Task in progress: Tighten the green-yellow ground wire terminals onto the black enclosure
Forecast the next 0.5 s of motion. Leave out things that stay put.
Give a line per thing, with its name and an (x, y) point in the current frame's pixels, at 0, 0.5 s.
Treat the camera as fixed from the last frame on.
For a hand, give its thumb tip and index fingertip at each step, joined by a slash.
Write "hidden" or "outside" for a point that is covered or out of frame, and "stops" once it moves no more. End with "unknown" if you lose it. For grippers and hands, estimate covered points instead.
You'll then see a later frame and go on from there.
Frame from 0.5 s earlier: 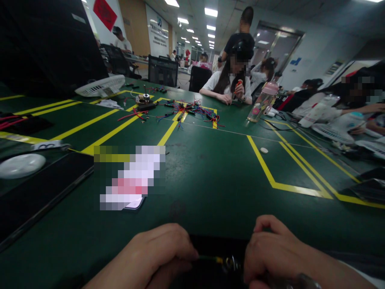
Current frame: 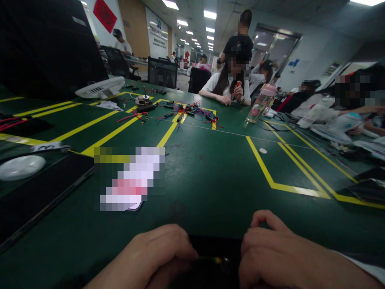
right hand: (235, 274)/outside (241, 281)/outside

